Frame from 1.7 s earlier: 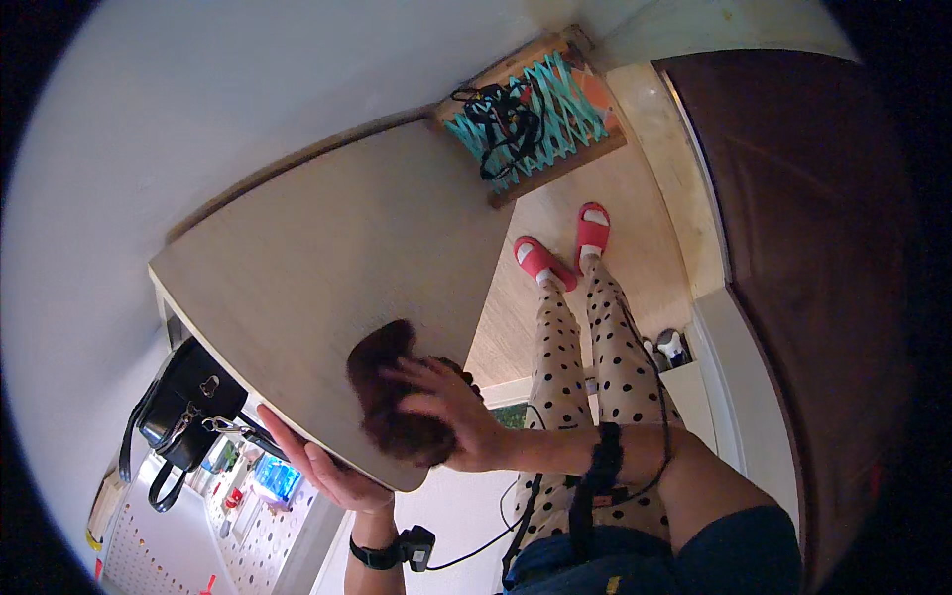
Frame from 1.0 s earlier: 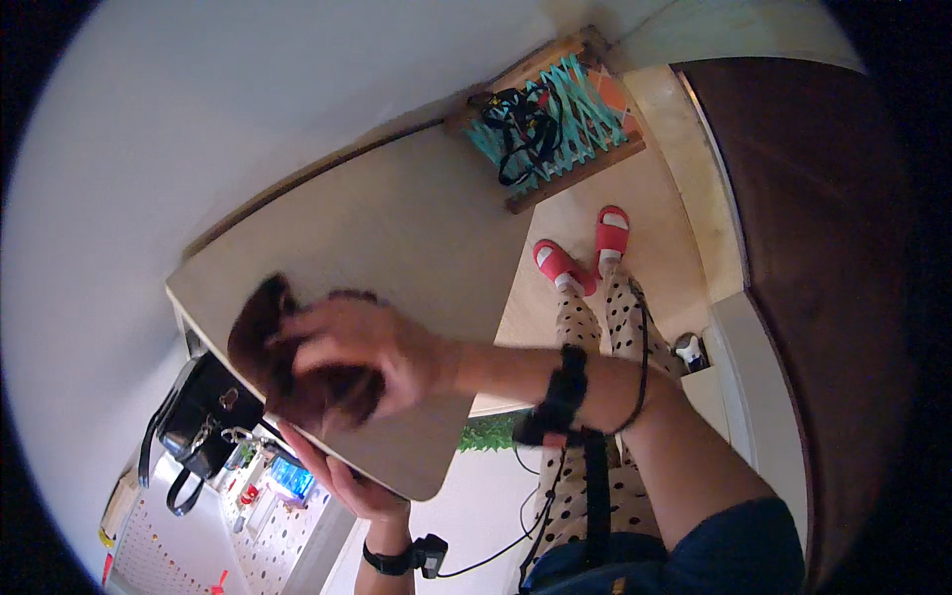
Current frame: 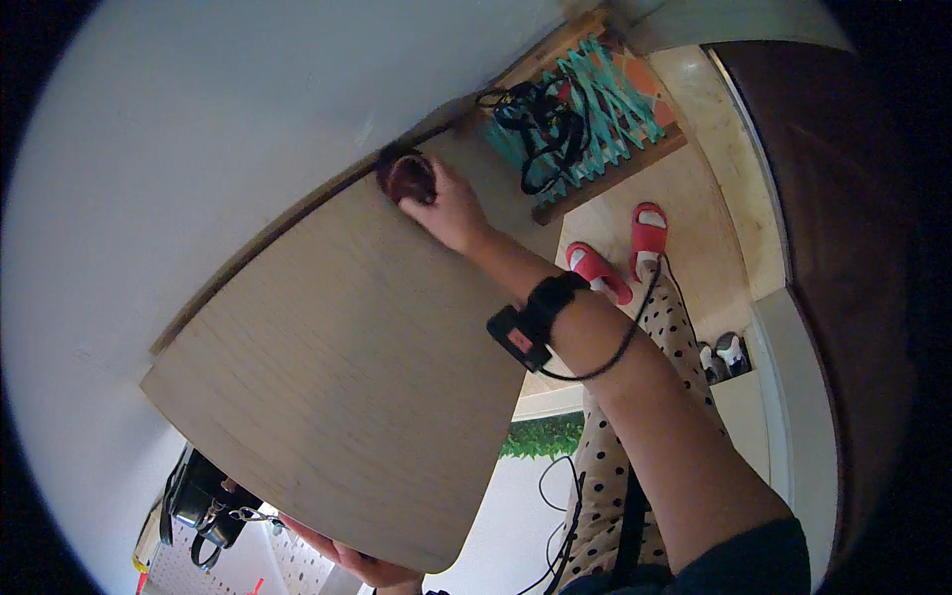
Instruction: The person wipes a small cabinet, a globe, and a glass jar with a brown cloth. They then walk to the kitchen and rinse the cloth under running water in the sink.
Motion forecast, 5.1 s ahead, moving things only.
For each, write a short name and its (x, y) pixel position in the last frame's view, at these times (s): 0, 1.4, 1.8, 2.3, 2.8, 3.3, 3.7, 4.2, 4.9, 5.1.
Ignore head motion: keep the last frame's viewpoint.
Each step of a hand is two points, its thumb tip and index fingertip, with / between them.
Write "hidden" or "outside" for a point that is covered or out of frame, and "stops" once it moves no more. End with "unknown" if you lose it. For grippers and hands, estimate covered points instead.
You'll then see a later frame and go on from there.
brown cloth: (405, 176) (512, 283) (435, 451) (415, 474) (410, 497) (396, 533) (268, 480) (220, 371) (391, 460) (306, 364)
left hand: (335, 540)/(280, 505) (334, 532)/(285, 485) (334, 521)/(278, 482) (333, 515)/(276, 490) (327, 517)/(279, 484) (324, 538)/(292, 489) (320, 515)/(294, 486) (343, 499)/(316, 475) (372, 471)/(320, 461) (381, 469)/(326, 451)
right hand: (395, 203)/(410, 155) (494, 298)/(528, 266) (453, 498)/(446, 445) (433, 493)/(444, 467) (427, 516)/(427, 497) (421, 558)/(393, 548) (297, 490)/(246, 476) (236, 385)/(194, 350) (364, 450)/(327, 440) (296, 368)/(249, 327)

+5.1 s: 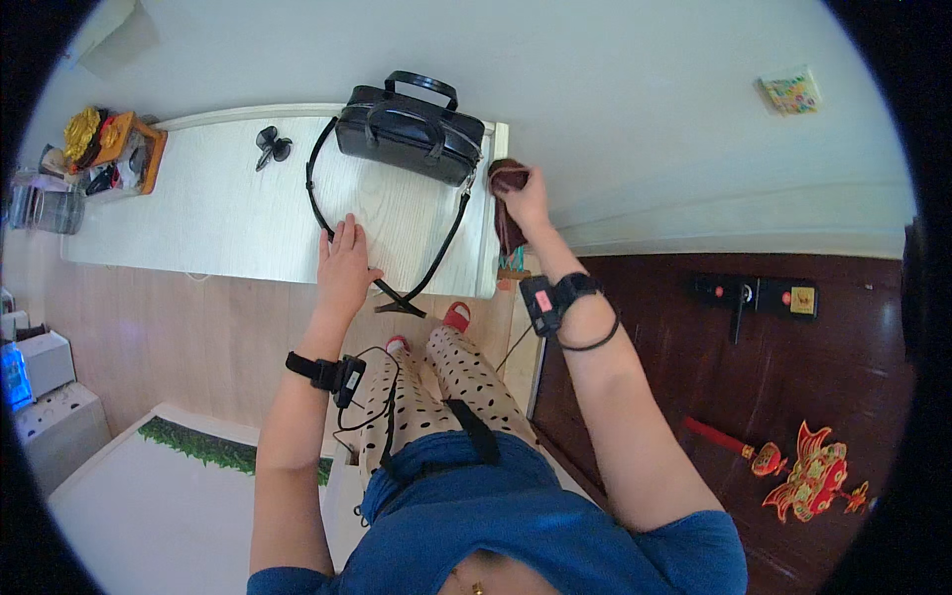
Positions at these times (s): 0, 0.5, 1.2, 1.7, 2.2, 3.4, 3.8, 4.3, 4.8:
brown cloth: (507, 190) (504, 138) (497, 263) (508, 155) (498, 258) (503, 168) (476, 282) (473, 304) (450, 195)
left hand: (375, 272)/(358, 226) (373, 277)/(359, 229) (373, 271)/(358, 224) (370, 275)/(359, 228) (373, 268)/(358, 223) (369, 273)/(355, 228) (360, 260)/(348, 216) (448, 254)/(455, 218) (476, 234)/(451, 192)
right hand: (495, 187)/(518, 171) (502, 144)/(517, 129) (487, 260)/(511, 240) (492, 155)/(518, 139) (486, 256)/(508, 239) (484, 164)/(519, 160) (462, 288)/(494, 274) (489, 300)/(472, 294) (438, 205)/(456, 192)

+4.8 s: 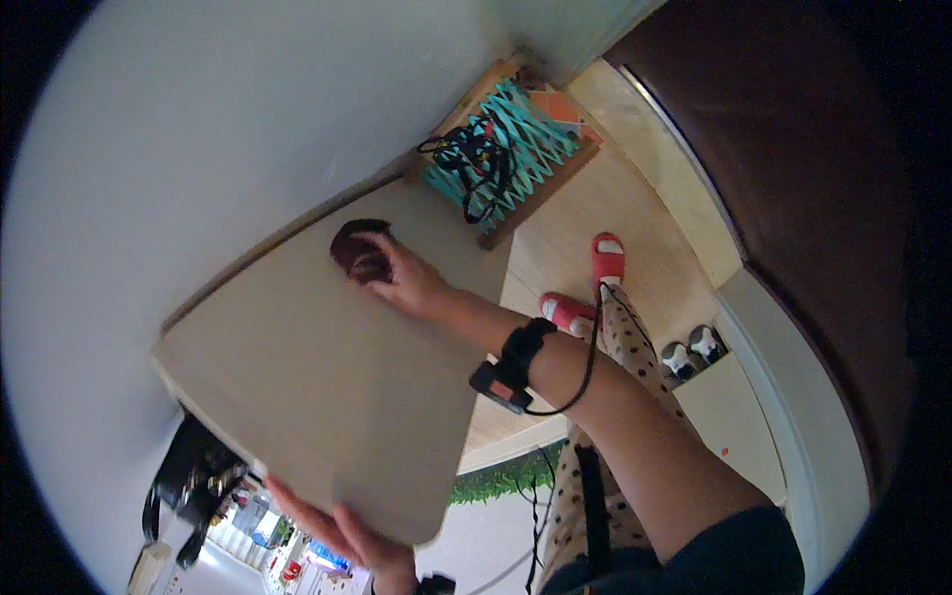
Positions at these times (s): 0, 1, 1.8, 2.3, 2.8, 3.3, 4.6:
brown cloth: (361, 250) (466, 301) (470, 313) (474, 377) (531, 538) (431, 587) (319, 552)
left hand: (332, 512)/(269, 478) (326, 478)/(256, 458) (322, 510)/(257, 485) (334, 469)/(281, 441) (445, 558)/(423, 548) (432, 590)/(413, 577) (319, 558)/(303, 536)
right hand: (364, 287)/(364, 231) (469, 330)/(468, 295) (466, 337)/(475, 304) (463, 382)/(472, 349) (528, 556)/(511, 522) (423, 592)/(421, 580) (315, 560)/(318, 536)

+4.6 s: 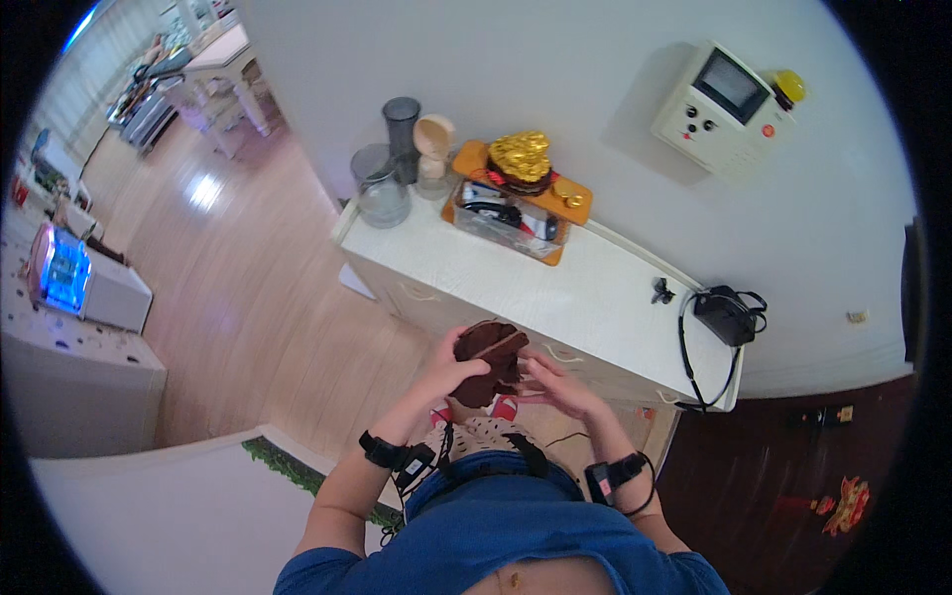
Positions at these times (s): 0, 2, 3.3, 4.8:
brown cloth: (488, 361) (467, 411) (174, 367) (228, 69)
left hand: (487, 366)/(473, 327) (469, 409)/(441, 385) (163, 359)/(162, 365) (226, 64)/(222, 67)
right hand: (530, 364)/(518, 354) (697, 328)/(689, 334) (217, 250)/(219, 247) (337, 37)/(350, 38)

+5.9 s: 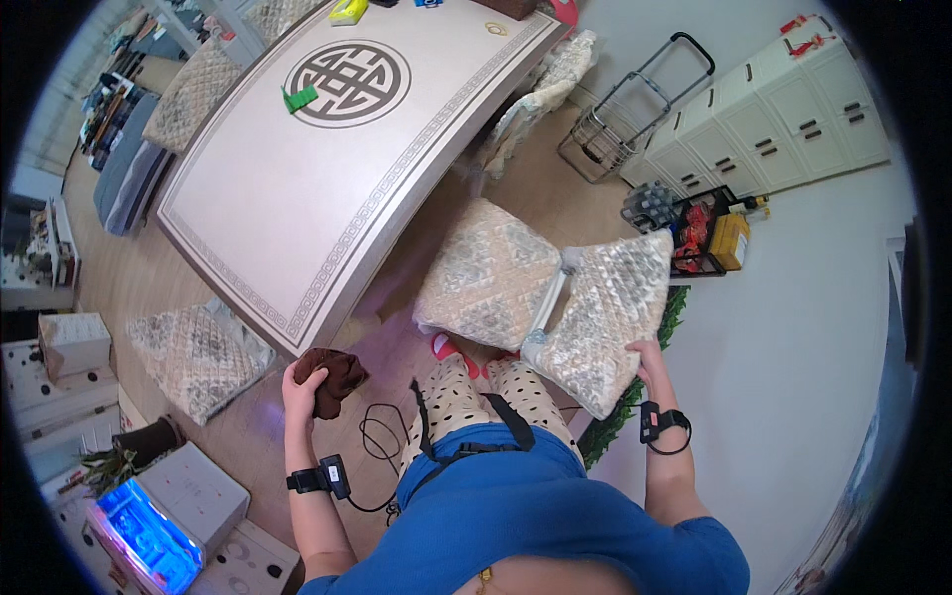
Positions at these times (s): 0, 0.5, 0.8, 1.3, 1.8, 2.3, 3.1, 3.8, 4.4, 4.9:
brown cloth: (332, 379) (304, 382) (336, 347) (493, 216) (603, 95) (613, 36) (586, 39) stops
dining chair with quilted cover: (550, 305) (477, 236) (442, 210) (467, 149) stops
left hand: (321, 369)/(308, 356) (299, 371)/(285, 359) (325, 327)/(319, 322) (487, 189)/(482, 191) (612, 95)/(591, 82) (613, 42)/(606, 30) (589, 45)/(581, 33) stops
right hand: (626, 345)/(629, 323) (478, 250)/(490, 233) (427, 225)/(455, 209) (509, 200)/(499, 207) (646, 165)/(638, 166) (683, 133)/(684, 132) (694, 64)/(690, 69) (697, 62)/(694, 65) (650, 58)/(642, 67) (588, 52)/(583, 59)

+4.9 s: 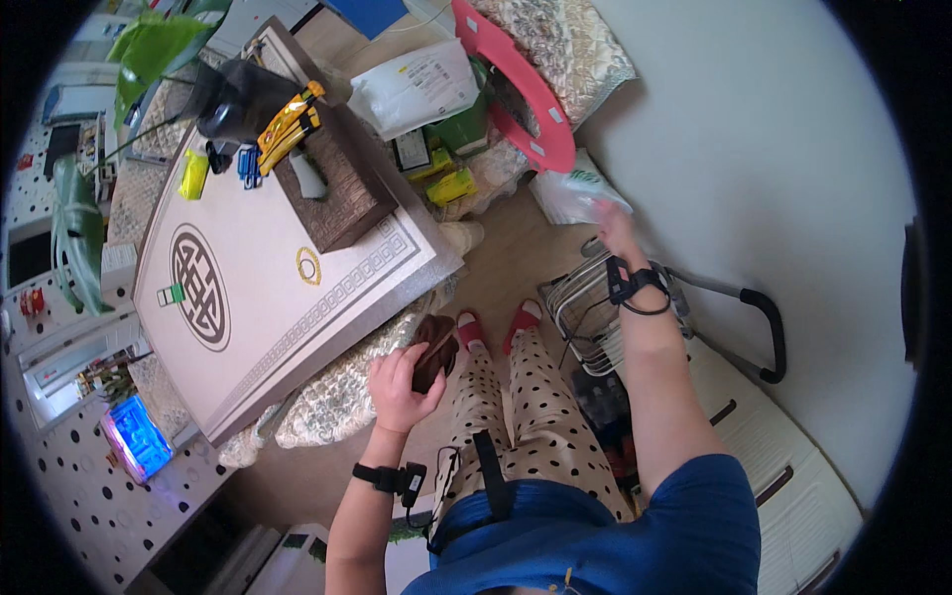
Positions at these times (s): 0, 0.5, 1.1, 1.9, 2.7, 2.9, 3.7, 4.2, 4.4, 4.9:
white and green plastic bag of tissue packs: (577, 193) (575, 211) (645, 335) (651, 368) (639, 325) (643, 323) (630, 319) (621, 319) (630, 313) (635, 315)
right hand: (607, 200)/(599, 202) (621, 193)/(607, 194) (796, 427)/(784, 429) (736, 419)/(734, 421) (741, 348)/(734, 342) (748, 339)/(739, 336) (665, 343)/(690, 322) (666, 341)/(660, 336) (684, 337)/(679, 330) (686, 336)/(682, 331)

